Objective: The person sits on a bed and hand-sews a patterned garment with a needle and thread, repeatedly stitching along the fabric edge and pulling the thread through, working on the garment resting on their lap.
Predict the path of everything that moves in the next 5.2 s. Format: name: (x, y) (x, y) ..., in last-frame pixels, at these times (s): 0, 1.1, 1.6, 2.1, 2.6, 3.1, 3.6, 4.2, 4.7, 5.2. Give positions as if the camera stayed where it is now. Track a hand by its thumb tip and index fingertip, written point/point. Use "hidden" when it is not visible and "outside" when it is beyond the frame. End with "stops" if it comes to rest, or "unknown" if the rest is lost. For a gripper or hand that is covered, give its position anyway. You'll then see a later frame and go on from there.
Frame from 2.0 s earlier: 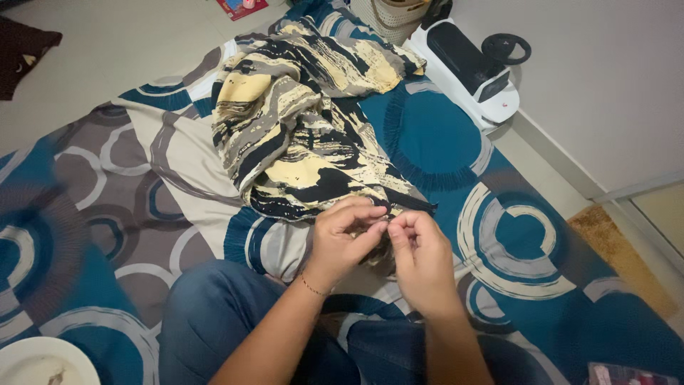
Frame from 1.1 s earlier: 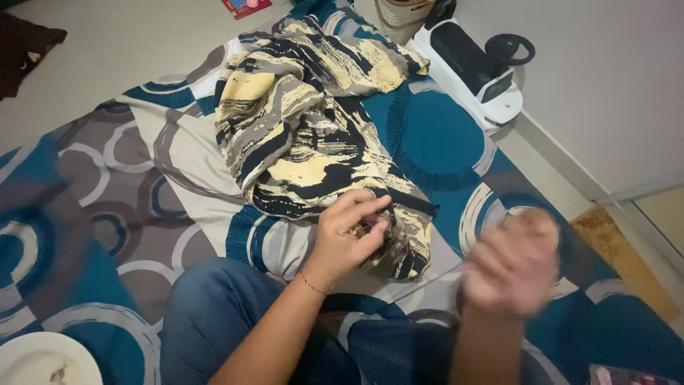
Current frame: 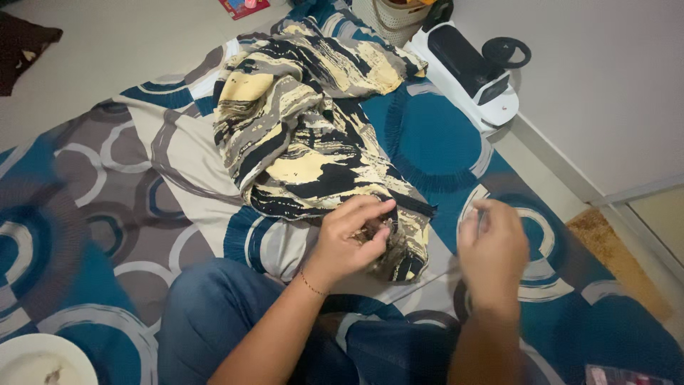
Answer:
sewing needle with thread: (472, 207) (499, 208) (447, 215) (391, 222) (388, 227) (390, 228) (391, 227) stops
left hand: (385, 230)/(393, 202) (385, 232)/(395, 205) (388, 233)/(390, 205) (382, 223)/(379, 194) (381, 226)/(379, 197) (384, 228)/(382, 198) (386, 228)/(384, 200) (384, 228)/(383, 197) (383, 227)/(379, 215) (384, 234)/(387, 223)
right hand: (466, 212)/(470, 207) (508, 207)/(514, 215) (489, 218)/(477, 204) (396, 231)/(398, 220) (394, 235)/(396, 227) (394, 236)/(397, 229) (395, 235)/(396, 229) (395, 233)/(396, 229) (393, 229)/(396, 226) (397, 230)/(401, 221)

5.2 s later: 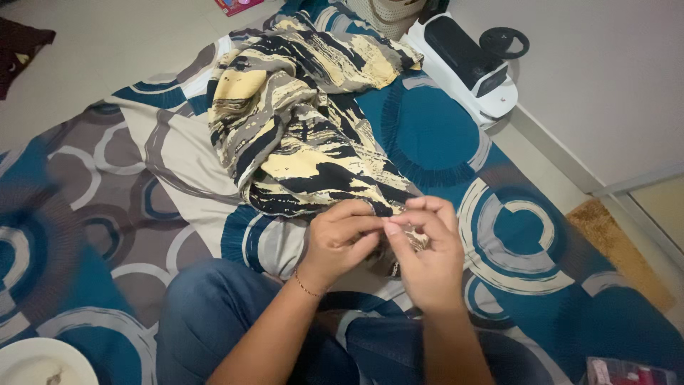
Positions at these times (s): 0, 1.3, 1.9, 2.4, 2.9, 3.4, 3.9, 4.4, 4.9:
sewing needle with thread: (385, 219) hidden (393, 221) (432, 207) (437, 207) (430, 213) (386, 217) (381, 220) (382, 220)
left hand: (378, 232)/(381, 221) (381, 231)/(387, 200) (381, 233)/(391, 202) (384, 233)/(393, 203) (384, 235)/(393, 205) (376, 221)/(378, 195) (371, 216)/(370, 186) (374, 220)/(374, 190) (376, 222)/(378, 197)
right hand: (391, 227)/(395, 218) (500, 203)/(505, 204) (396, 224)/(402, 220) (430, 212)/(438, 206) (440, 207)/(449, 209) (444, 219)/(429, 198) (392, 227)/(393, 218) (384, 229)/(385, 224) (385, 228)/(383, 225)

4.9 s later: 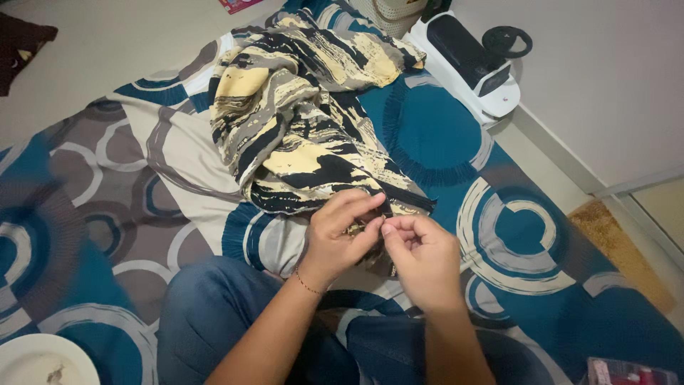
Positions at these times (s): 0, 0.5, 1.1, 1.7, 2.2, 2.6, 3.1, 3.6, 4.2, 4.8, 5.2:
sewing needle with thread: (384, 219) (382, 216) (387, 216) (396, 214) (404, 212) (532, 208) (391, 218) (465, 204) (423, 206) (406, 208) (385, 218)
left hand: (378, 221)/(381, 196) (376, 218)/(372, 194) (378, 225)/(381, 213) (381, 222)/(385, 196) (382, 228)/(389, 201) (383, 228)/(389, 202) (384, 228)/(390, 202) (384, 229)/(390, 203) (385, 231)/(394, 204) (371, 213)/(371, 191) (377, 220)/(377, 194)
right hand: (387, 227)/(385, 224) (385, 223)/(386, 221) (386, 221)/(392, 211) (566, 217)/(554, 210) (410, 215)/(415, 213) (544, 208)/(547, 212) (396, 226)/(403, 216) (463, 199)/(472, 202) (425, 209)/(429, 206) (412, 216)/(410, 208) (389, 225)/(393, 216)

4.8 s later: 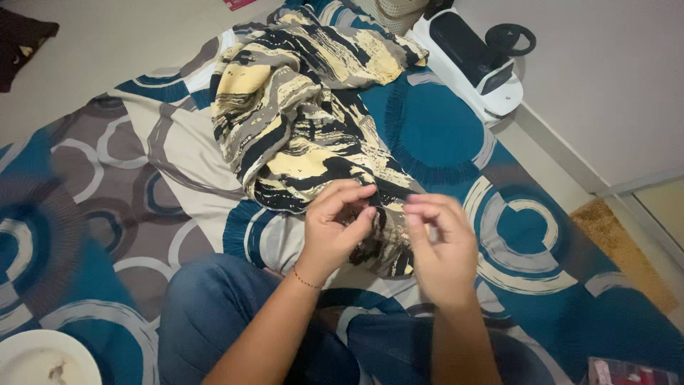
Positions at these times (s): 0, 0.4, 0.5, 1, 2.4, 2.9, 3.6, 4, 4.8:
sewing needle with thread: (407, 207) (387, 217) (384, 219) (384, 218) (383, 213) (386, 211) (388, 214) (426, 205) (399, 214)
left hand: (372, 212)/(372, 190) (378, 219)/(378, 194) (378, 219)/(378, 194) (379, 219)/(378, 196) (377, 218)/(375, 206) (378, 227)/(381, 213) (380, 226)/(385, 202) stops
right hand: (413, 216)/(411, 208) (390, 225)/(394, 215) (388, 228)/(391, 221) (387, 225)/(390, 220) (387, 222)/(388, 216) (389, 219)/(395, 210) (393, 224)/(398, 210) (430, 209)/(434, 208) (402, 217)/(408, 214)

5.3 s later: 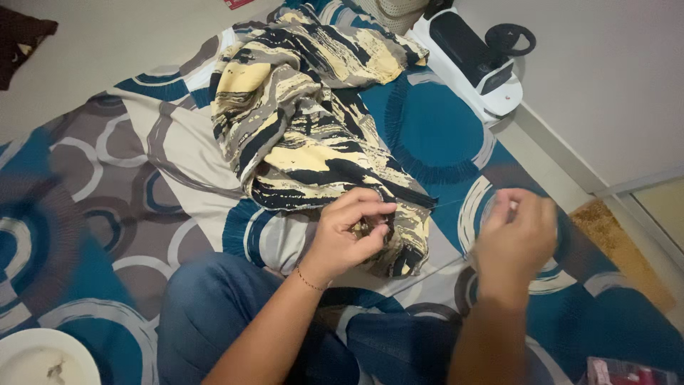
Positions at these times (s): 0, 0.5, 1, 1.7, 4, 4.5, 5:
sewing needle with thread: (494, 196) (441, 209) (407, 209) (481, 199) hidden (385, 210) (428, 230)
left hand: (383, 228)/(392, 209) (385, 227)/(391, 204) (385, 229)/(394, 207) (385, 235)/(394, 214) (366, 203)/(374, 180) (361, 194)/(367, 176) (357, 192)/(365, 180)
right hand: (500, 195)/(503, 203) (447, 216)/(454, 190) (408, 215)/(412, 209) (489, 193)/(494, 194) unknown

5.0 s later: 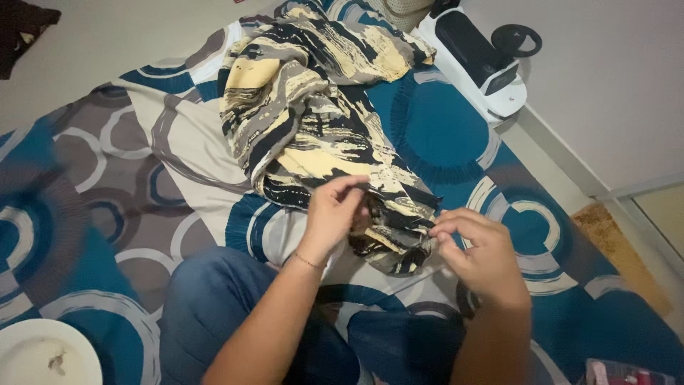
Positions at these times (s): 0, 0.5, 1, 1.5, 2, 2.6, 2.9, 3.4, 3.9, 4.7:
sewing needle with thread: (432, 230) (429, 227) (429, 226) (402, 236) (389, 236) (389, 234) (387, 235) hidden hidden (381, 225)
left hand: (360, 190)/(369, 178) (375, 219)/(382, 221) (359, 200)/(376, 194) (338, 189)/(327, 173) (367, 204)/(349, 191) (375, 206)/(374, 214) (365, 202)/(361, 191) (359, 201)/(359, 194) (366, 211)/(371, 207) (373, 211)/(368, 198)
right hand: (440, 236)/(434, 232) (439, 235)/(433, 228) (437, 235)/(430, 228) (413, 242)/(407, 234) (398, 245)/(393, 235) (397, 244)/(392, 234) (397, 245)/(391, 236) (501, 204)/(519, 193) (398, 227)/(406, 218) (379, 233)/(388, 227)

